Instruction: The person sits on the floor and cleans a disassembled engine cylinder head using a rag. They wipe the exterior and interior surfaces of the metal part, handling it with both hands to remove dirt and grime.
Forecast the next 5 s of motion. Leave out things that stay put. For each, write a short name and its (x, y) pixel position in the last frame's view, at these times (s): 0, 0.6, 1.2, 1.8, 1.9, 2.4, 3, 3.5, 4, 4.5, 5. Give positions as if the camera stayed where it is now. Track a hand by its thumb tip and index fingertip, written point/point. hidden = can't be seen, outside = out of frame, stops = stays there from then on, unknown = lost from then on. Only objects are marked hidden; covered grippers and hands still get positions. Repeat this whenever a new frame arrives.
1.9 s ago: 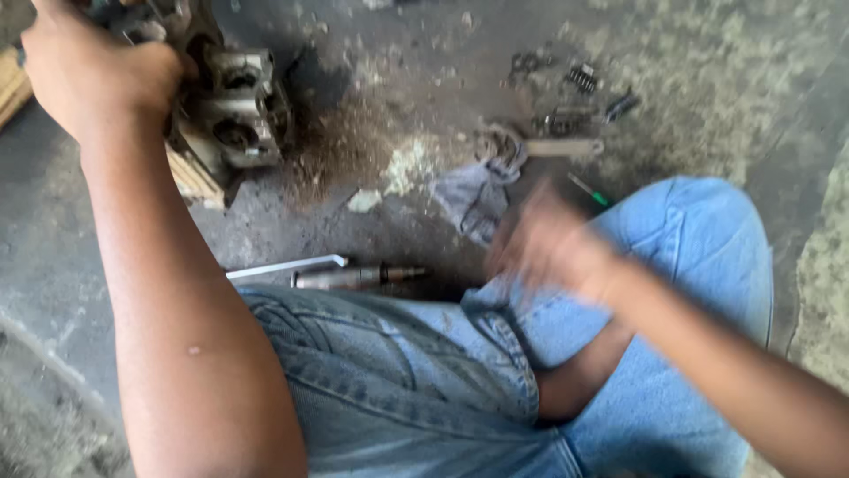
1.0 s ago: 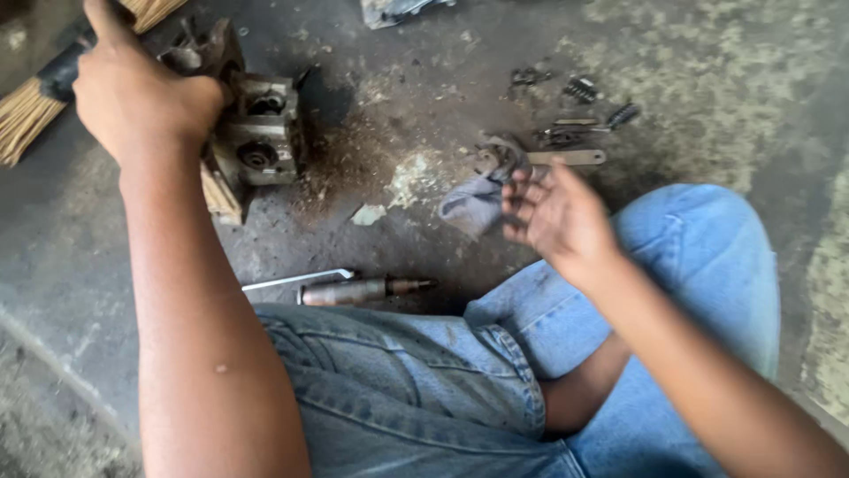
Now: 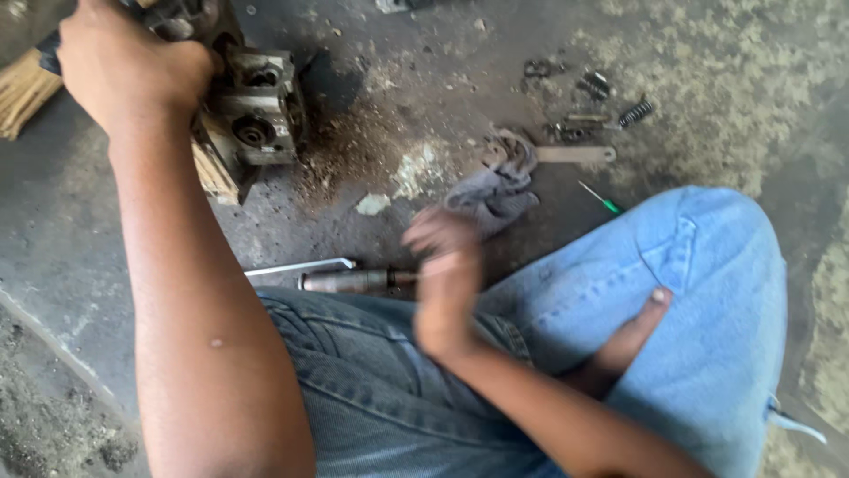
metal engine cylinder head: (232, 100) (234, 113) (228, 109) (250, 106) (277, 119) (445, 159) (453, 140) (446, 161) (329, 70) (219, 102) (199, 108)
gray rag: (495, 186) (495, 186) (479, 206) (508, 126) (504, 121) (558, 102) (555, 100) (574, 92) (472, 223) (489, 127) (421, 119)
left hand: (171, 57)/(115, 11) (174, 54)/outside (194, 67)/outside (218, 64)/(154, 10) (250, 67)/(194, 6) (437, 121)/(424, 28) (438, 125)/(432, 5) (509, 191)/(539, 99) (324, 25)/outside (185, 67)/(102, 11) (138, 49)/(66, 31)
right hand: (485, 235)/(443, 221) (542, 196)/(530, 182) (486, 175)/(486, 147) (519, 133)/(521, 106) (515, 129)/(518, 104) (585, 87)/(582, 69) (577, 86)/(577, 69) (601, 81)/(604, 62) (485, 233)/(476, 207) (497, 133)/(498, 107) (433, 116)/(441, 85)

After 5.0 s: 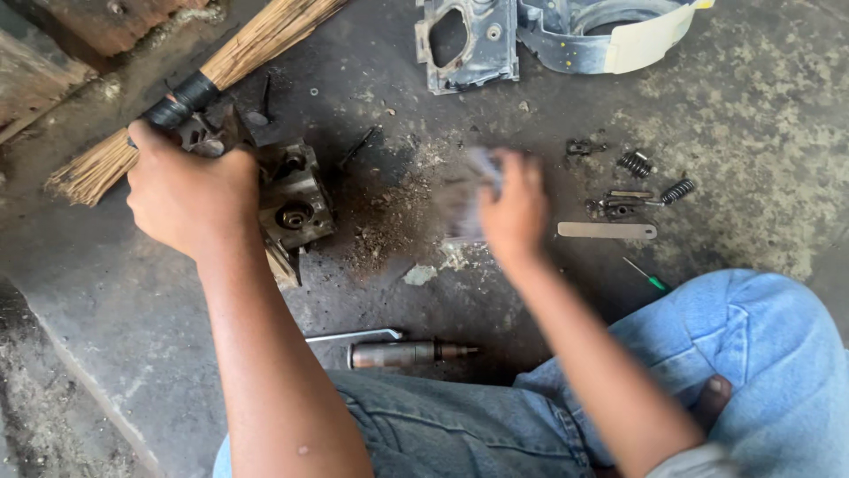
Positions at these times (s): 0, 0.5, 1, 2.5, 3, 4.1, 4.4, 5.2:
metal engine cylinder head: (269, 197) (263, 193) (257, 188) (279, 188) (306, 181) (263, 186) stops
gray rag: (471, 193) (540, 154) (490, 126) (421, 208) (450, 260) (347, 212) (330, 237) (364, 170)
left hand: (219, 148)/(161, 139) (211, 147)/(181, 151) (215, 133)/(175, 151) (240, 138)/(214, 143) (259, 131)/(239, 131) (195, 133)/(165, 145) (191, 128)/(158, 141) (190, 129)/(159, 142)
right hand: (483, 189)/(492, 161) (536, 169)/(541, 152) (484, 145)/(487, 134) (442, 205)/(437, 200) (451, 272)/(462, 251) (358, 228)/(348, 214) (370, 230)/(333, 239) (393, 182)/(364, 180)

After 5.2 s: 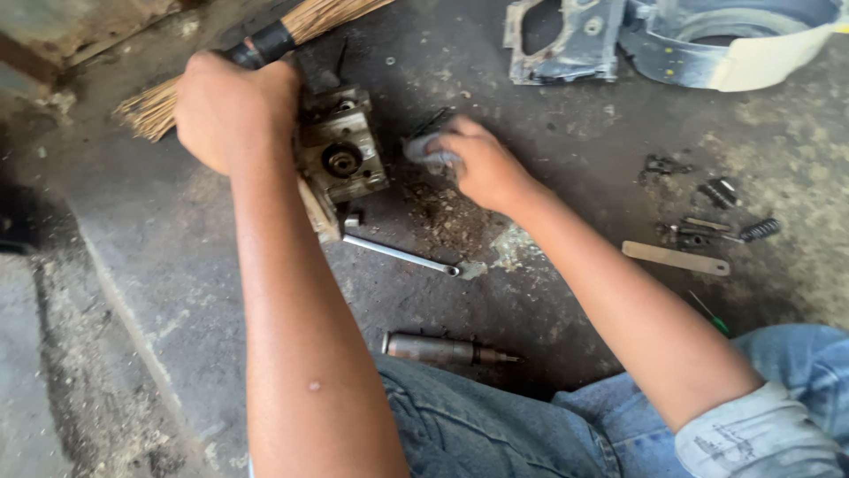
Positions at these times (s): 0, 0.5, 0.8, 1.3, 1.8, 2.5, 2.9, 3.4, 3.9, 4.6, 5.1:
metal engine cylinder head: (329, 146) (325, 152) (325, 159) (330, 149) (329, 148) (326, 150) (404, 186) (366, 188) (432, 123) (702, 276) (684, 277)
gray rag: (427, 150) (435, 179) (473, 139) (516, 172) (538, 193) (634, 200) (656, 240) (653, 229) (607, 252) (691, 219) (690, 220)
left hand: (273, 76)/(240, 85) (272, 76)/(242, 85) (270, 79)/(241, 88) (275, 71)/(236, 81) (273, 69)/(239, 76) (268, 78)/(180, 59) (366, 153)/(307, 118) (325, 155)/(235, 118) (368, 112)/(282, 47) (641, 269)/(634, 176) (620, 254)/(597, 182)
right hand: (454, 167)/(425, 160) (464, 176)/(438, 174) (500, 156)/(479, 136) (529, 187)/(515, 169) (536, 198)/(548, 188) (627, 198)/(643, 175) (654, 237)/(669, 217) (652, 221)/(663, 202) (602, 250)/(604, 227) (708, 196)/(710, 193) (706, 198)/(703, 194)

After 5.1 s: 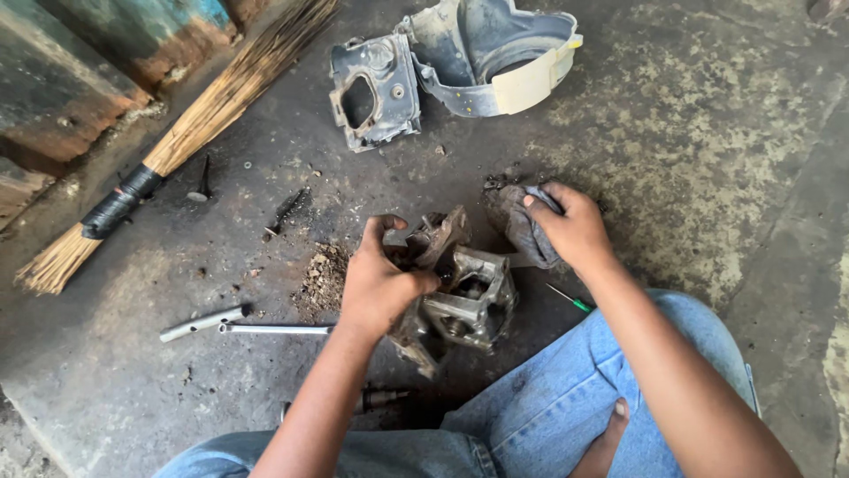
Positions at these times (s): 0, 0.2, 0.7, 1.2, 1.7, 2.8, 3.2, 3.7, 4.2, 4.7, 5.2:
metal engine cylinder head: (448, 289) (441, 286) (443, 284) (455, 286) (446, 294) (441, 310) stops
gray rag: (527, 223) (529, 219) (528, 219) (528, 219) (522, 216) (511, 226) (474, 264) (460, 210) (461, 208) (467, 262) (450, 250)
left hand: (430, 280)/(399, 224) (414, 269)/(381, 234) (394, 270)/(371, 258) (415, 276)/(394, 268) (402, 281)/(389, 281) (425, 220)/(391, 172) (475, 243)/(468, 226) (379, 193)/(392, 169) (368, 209)/(374, 184) (429, 269)/(468, 241) (401, 237)/(427, 203)
right hand: (528, 202)/(532, 198) (531, 197)/(533, 196) (528, 196)/(532, 191) (524, 196)/(529, 188) (522, 195)/(528, 187) (539, 193)/(522, 186) (489, 243)/(486, 212) (569, 177)/(561, 173) (561, 180)/(585, 146) (465, 280)/(463, 250) (520, 217)/(529, 180)

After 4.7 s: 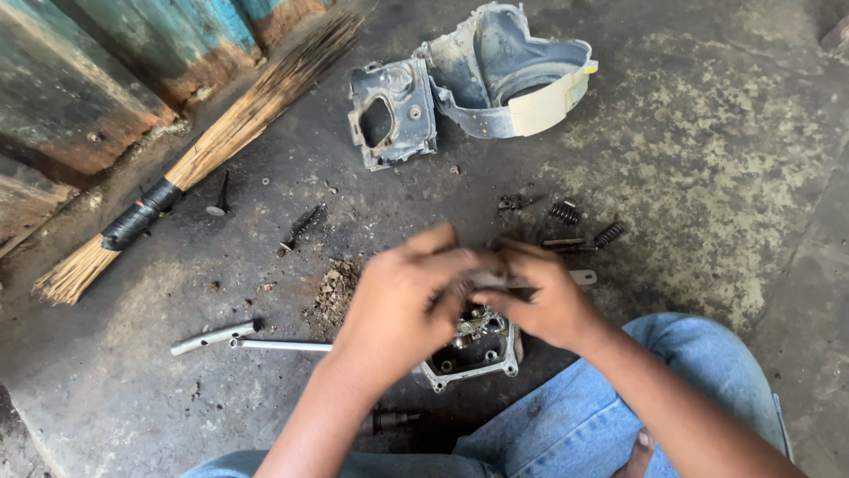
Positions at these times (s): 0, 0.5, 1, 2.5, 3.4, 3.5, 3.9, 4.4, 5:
gray rag: (484, 281) (470, 270) (474, 273) (483, 281) (478, 266) (486, 264) (485, 300) (592, 249) (635, 247)
left hand: (448, 288)/(487, 262) (422, 256)/(448, 224) (427, 255)/(452, 225) (499, 293)/(493, 269) (472, 240)/(455, 219) (478, 248)/(471, 205) (446, 259)/(464, 230) (496, 304)/(497, 268) (459, 412)/(450, 386)
right hand: (480, 299)/(478, 270) (536, 238)/(545, 202) (548, 243)/(559, 192) (590, 238)/(544, 178) (494, 301)/(487, 260) (499, 292)/(491, 259) (533, 319)/(515, 315) (646, 191)/(623, 192) (751, 185)/(709, 169)

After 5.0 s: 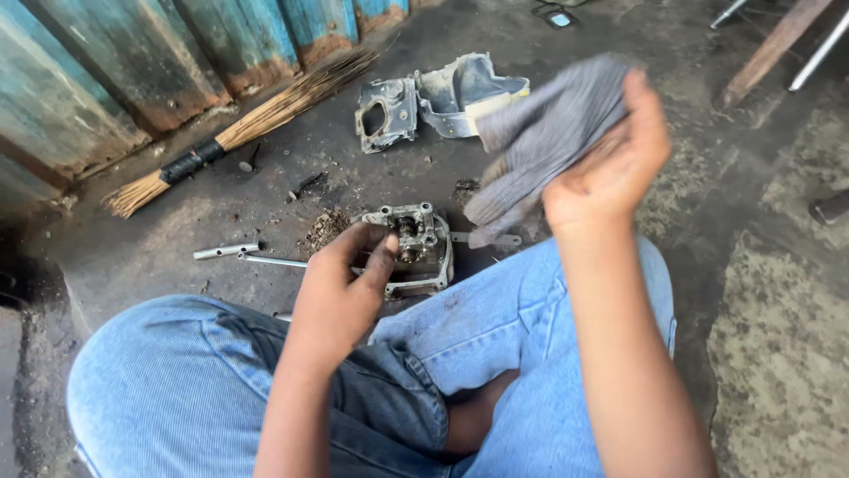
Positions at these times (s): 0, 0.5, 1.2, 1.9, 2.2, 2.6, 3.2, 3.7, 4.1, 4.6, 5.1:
metal engine cylinder head: (409, 247) (409, 247) (409, 247) (409, 247) (409, 247) (409, 247) (412, 213) (421, 215) stops
gray rag: (550, 139) (581, 130) (608, 176) (599, 175) (611, 170) (589, 163) (546, 142) (480, 198) (464, 207) (474, 221) (459, 213)
left hand: (397, 249)/(394, 240) (405, 253)/(420, 223) (472, 190)/(507, 167) (520, 231)/(532, 219) (474, 220)/(509, 203) (443, 212)/(467, 192) (387, 166)/(385, 142) (404, 174)/(401, 168) (407, 180)/(400, 173) stops
right hand: (630, 83)/(606, 74) (634, 85)/(612, 69) (669, 136)/(645, 131) (669, 123)/(646, 121) (689, 129)/(669, 122) (655, 122)/(633, 119) (577, 156)/(579, 122) (482, 208)/(475, 196) (458, 200)/(450, 201) (476, 218)/(466, 206) (447, 215)/(445, 206)

